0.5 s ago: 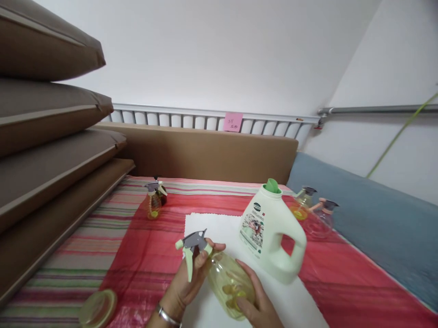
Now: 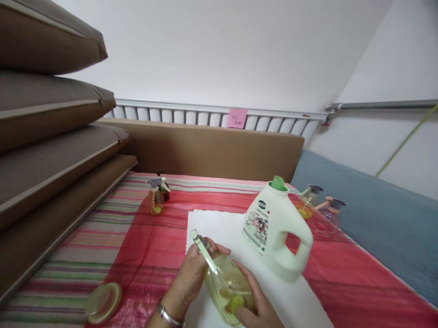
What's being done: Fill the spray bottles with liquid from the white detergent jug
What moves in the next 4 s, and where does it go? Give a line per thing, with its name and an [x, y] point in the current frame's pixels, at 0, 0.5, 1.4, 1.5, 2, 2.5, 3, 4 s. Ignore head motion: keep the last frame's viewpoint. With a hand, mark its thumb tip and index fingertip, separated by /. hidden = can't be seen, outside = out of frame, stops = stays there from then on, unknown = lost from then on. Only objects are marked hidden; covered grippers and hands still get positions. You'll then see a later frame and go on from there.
yellow-green spray bottle body: [229, 290] [231, 279] [233, 281] [233, 280] [244, 261] [236, 259] [235, 257] [232, 267]
gray and pale green spray head: [200, 244] [206, 226] [191, 230] [177, 224] [198, 239] [207, 247] [201, 241] [205, 241]
left hand: [218, 246]/[216, 251] [212, 244]/[209, 232] [203, 236]/[202, 231] [188, 229]/[187, 226] [207, 237]/[214, 238] [225, 251]/[222, 240] [218, 244]/[216, 244] [223, 249]/[218, 241]
right hand: [234, 304]/[232, 262] [238, 294]/[238, 259] [238, 300]/[238, 260] [239, 299]/[240, 261] [250, 277]/[252, 245] [232, 279]/[240, 240] [233, 276]/[239, 242] [314, 245]/[318, 233]

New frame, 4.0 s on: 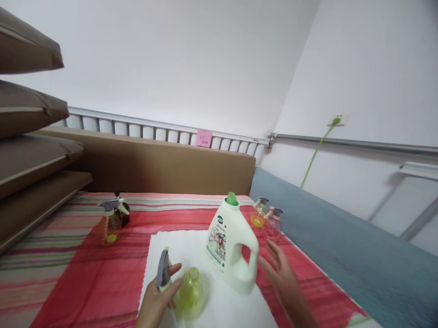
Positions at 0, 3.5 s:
gray and pale green spray head: [164, 269] [172, 279]
left hand: [181, 274]/[178, 266] [187, 298]/[191, 284]

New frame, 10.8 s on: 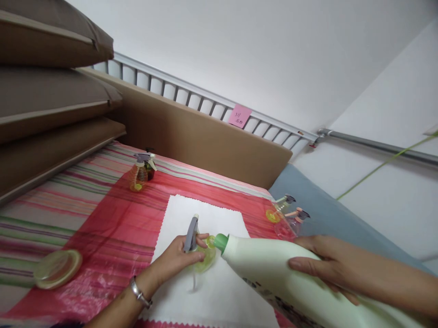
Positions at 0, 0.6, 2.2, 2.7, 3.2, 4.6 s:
yellow-green spray bottle body: [204, 256] [204, 256] [204, 254] [204, 253] [204, 253] [192, 267]
white detergent jug: hidden [291, 278] [289, 266] [239, 209] [237, 210] [232, 211]

